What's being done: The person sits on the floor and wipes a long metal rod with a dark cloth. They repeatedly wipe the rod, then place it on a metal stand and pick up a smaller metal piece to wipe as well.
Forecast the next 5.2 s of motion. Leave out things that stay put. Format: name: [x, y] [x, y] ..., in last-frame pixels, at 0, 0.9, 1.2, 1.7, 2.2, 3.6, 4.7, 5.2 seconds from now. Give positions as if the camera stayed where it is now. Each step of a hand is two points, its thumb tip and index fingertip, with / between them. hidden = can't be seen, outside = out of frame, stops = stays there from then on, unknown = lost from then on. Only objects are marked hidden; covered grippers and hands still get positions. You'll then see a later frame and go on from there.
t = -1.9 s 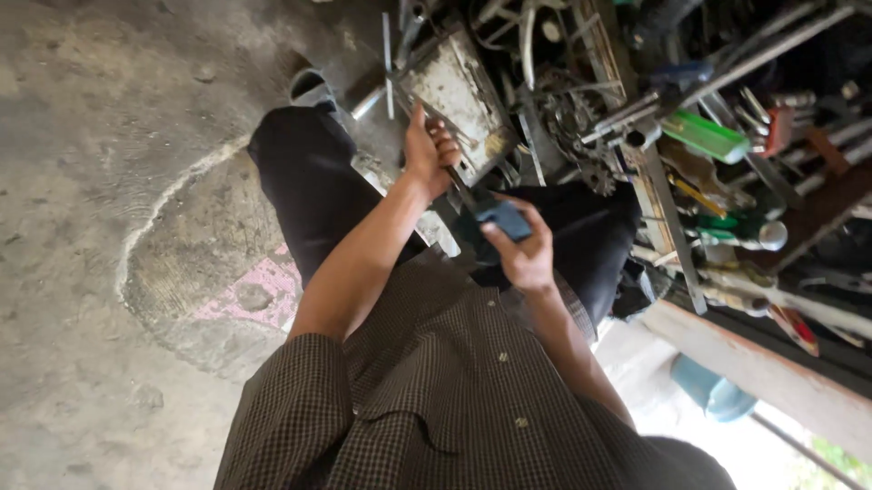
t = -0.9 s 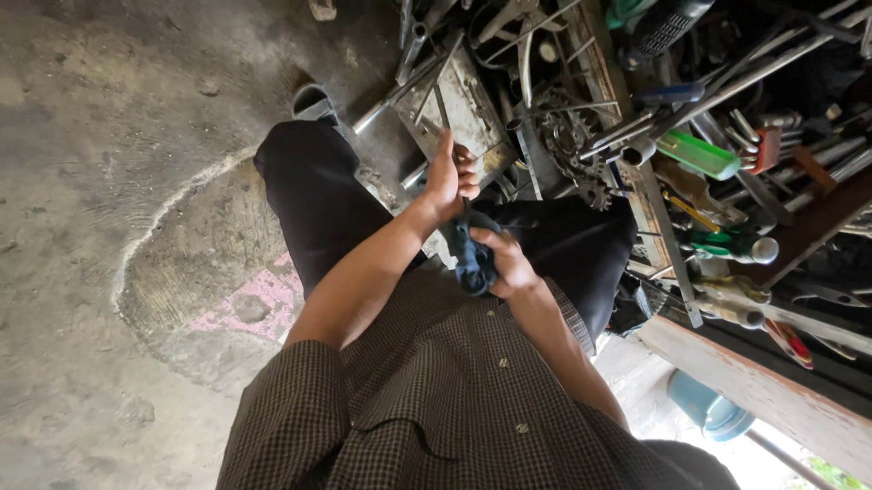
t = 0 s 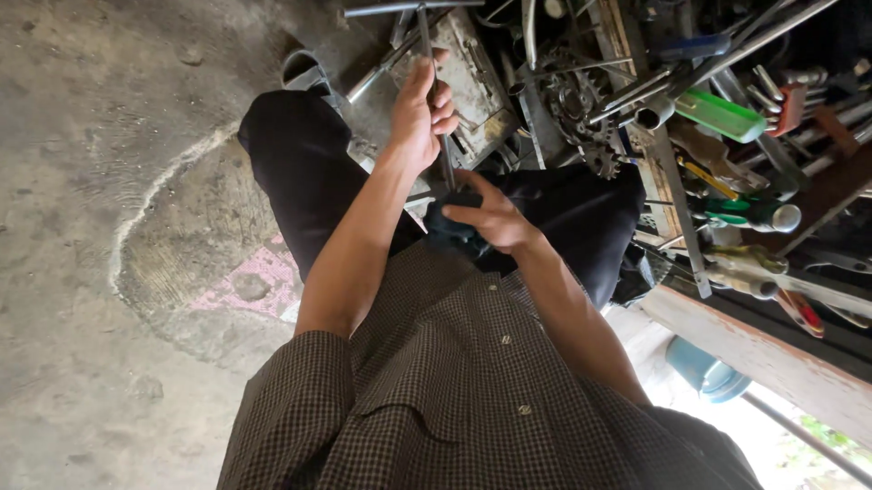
metal T-handle socket wrench: [436, 106] [428, 95] [421, 91] [449, 114] [456, 133] [445, 154] [443, 213] [445, 181]
dark blue cloth: [456, 220] [481, 193] [507, 194] [454, 206] [454, 199] [428, 190] [448, 167] [459, 99]
left hand: [421, 61]/[448, 58] [427, 60]/[414, 44] [413, 54]/[406, 34] [453, 80]/[446, 58] [470, 225]/[445, 229] [445, 236]/[437, 262] [428, 249]/[431, 275] [428, 261]/[417, 264]
right hand: [446, 211]/[446, 178] [469, 198]/[490, 165] [495, 201]/[518, 166] [443, 198]/[455, 162] [453, 199]/[451, 185] [451, 157]/[428, 176] [469, 133]/[438, 149] [502, 59]/[460, 70]

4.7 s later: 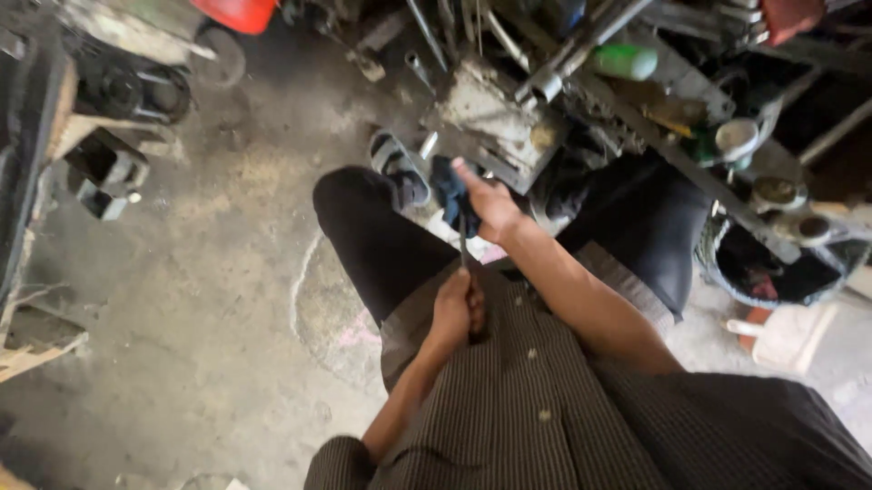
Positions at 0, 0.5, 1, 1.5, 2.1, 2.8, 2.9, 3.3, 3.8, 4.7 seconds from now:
metal T-handle socket wrench: [463, 234] [448, 210] [447, 216] [413, 189] [433, 225] [422, 216] [421, 216] [434, 216] [428, 211] [428, 208]
dark blue cloth: [454, 195] [431, 142] [426, 156] [417, 221] [473, 164] [429, 215] [427, 221] [472, 195] [479, 181] [454, 205]
left hand: [463, 269]/[471, 291] [458, 280]/[459, 284] [440, 284]/[456, 289] [379, 192]/[382, 184] [395, 217]/[380, 231] [414, 215]/[404, 213] [420, 220]/[408, 212] [426, 233]/[405, 232] [419, 226]/[395, 234] [405, 235]/[394, 214]
right hand: [458, 161]/[442, 183] [446, 97]/[429, 117] [438, 115]/[417, 148] [393, 217]/[382, 210] [475, 144]/[457, 131] [430, 234]/[398, 194] [431, 243]/[399, 198] [466, 207]/[458, 186] [469, 176]/[481, 162] [464, 195]/[456, 165]

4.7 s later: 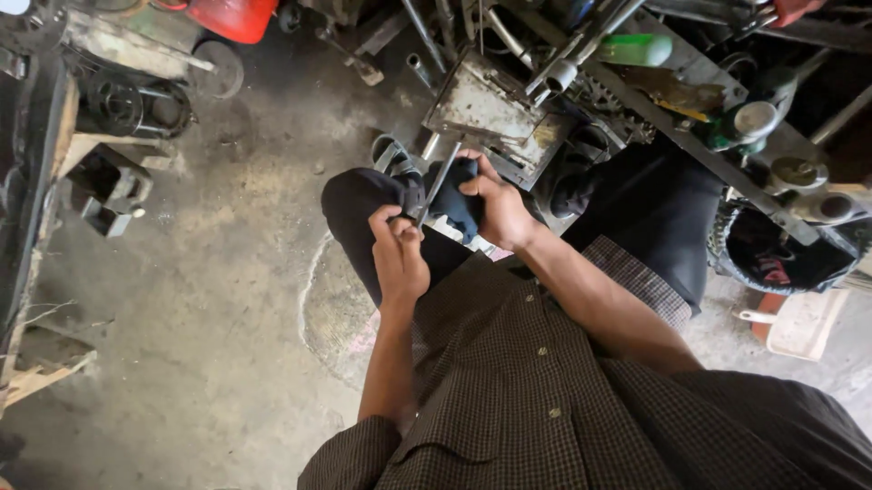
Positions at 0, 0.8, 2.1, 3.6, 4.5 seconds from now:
metal T-handle socket wrench: [431, 201] [430, 218] [450, 193] [468, 200] [473, 203]
dark blue cloth: [456, 197] [449, 239] [476, 244] [533, 233] [505, 206]
left hand: [408, 229]/[397, 209] [441, 239]/[431, 222] [370, 207]/[386, 207] [433, 165]/[472, 177] [441, 167]/[483, 173]
right hand: [465, 187]/[457, 158] [447, 198]/[431, 216] [469, 251]/[455, 251] [533, 223]/[514, 199] [496, 230]/[494, 191]

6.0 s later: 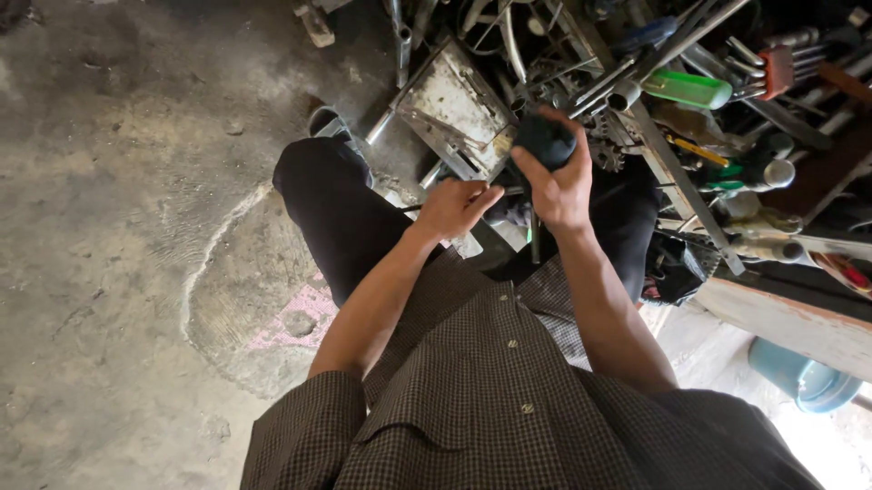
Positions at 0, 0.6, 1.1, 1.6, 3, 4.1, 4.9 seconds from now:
metal T-handle socket wrench: [477, 199] [479, 195] [477, 163] [476, 162] [458, 183] [448, 167] [454, 162]
dark blue cloth: [542, 142] [536, 189] [538, 232] [524, 231] [527, 134] [541, 216] [481, 162]
left hand: [500, 195]/[477, 211] [498, 195]/[484, 206] [475, 160]/[464, 178] [466, 162]/[462, 192] [444, 185]/[447, 215] [442, 158]/[440, 189] [448, 158]/[444, 149]
right hand: [515, 154]/[542, 116] [531, 178]/[536, 149] [533, 221]/[523, 207] [540, 235]/[548, 186] [541, 119]/[543, 115] [544, 205]/[554, 198] [465, 172]/[495, 162]

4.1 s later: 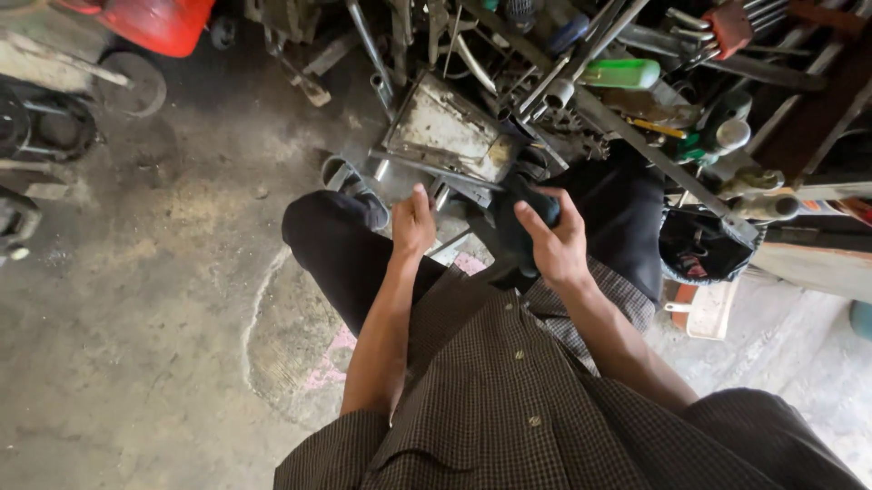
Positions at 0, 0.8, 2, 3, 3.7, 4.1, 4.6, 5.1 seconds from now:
metal T-handle socket wrench: [425, 193] [425, 189] [424, 214] [395, 194] [426, 198] [420, 197] stops
dark blue cloth: [522, 218] [437, 188] [446, 182] [484, 186] [436, 187] [476, 153] [488, 162] [443, 181]
left hand: [421, 185]/[431, 212] [426, 183]/[422, 176] [403, 186]/[421, 214] [376, 181]/[401, 205] [436, 185]/[440, 199] [415, 191]/[426, 210] [419, 194]/[434, 208] [420, 191]/[434, 211]
right hand: [521, 207]/[531, 197] [424, 202]/[451, 184] [464, 158]/[449, 163] [498, 177]/[498, 178] [431, 188]/[443, 173] [480, 139]/[487, 136] [523, 140]/[503, 130] [425, 190]/[442, 158]

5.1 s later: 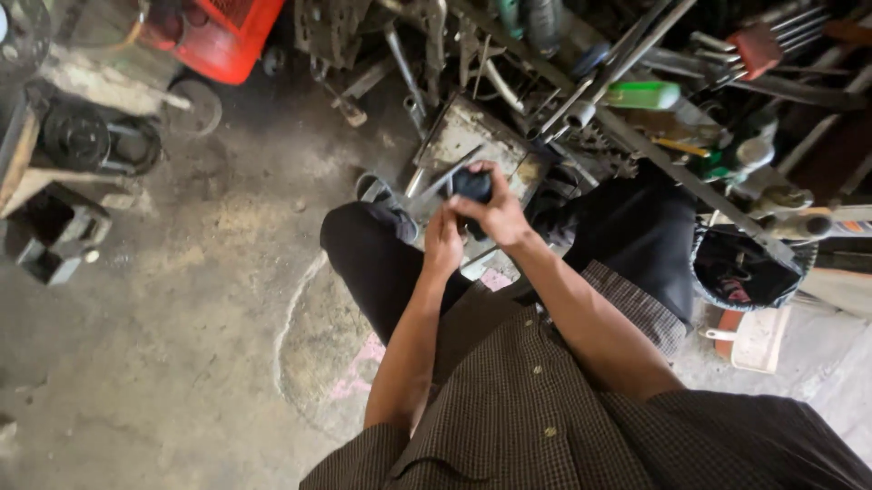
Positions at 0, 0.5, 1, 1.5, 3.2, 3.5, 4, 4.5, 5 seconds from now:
metal T-handle socket wrench: [450, 204] [452, 222] [460, 200] [439, 199] [466, 177] [480, 173] [479, 204] [477, 207] [499, 189]
dark blue cloth: [470, 195] [470, 211] [462, 200] [462, 190] [450, 217] [449, 208] [514, 149] [475, 188] [447, 216]
left hand: [448, 204]/[462, 224] [449, 220]/[446, 224] [463, 221]/[456, 209] [446, 218]/[446, 212] [448, 242]/[447, 247] [451, 233]/[450, 238] [401, 281]/[416, 287] [409, 275]/[417, 275] [425, 260]/[447, 266]
right hand: [452, 203]/[470, 173] [461, 220]/[469, 194] [455, 202]/[451, 182] [471, 188]/[458, 169] [471, 186]/[455, 191] [489, 174]/[457, 184] [584, 137]/[526, 115] [523, 168]/[475, 155] [496, 181]/[444, 204]

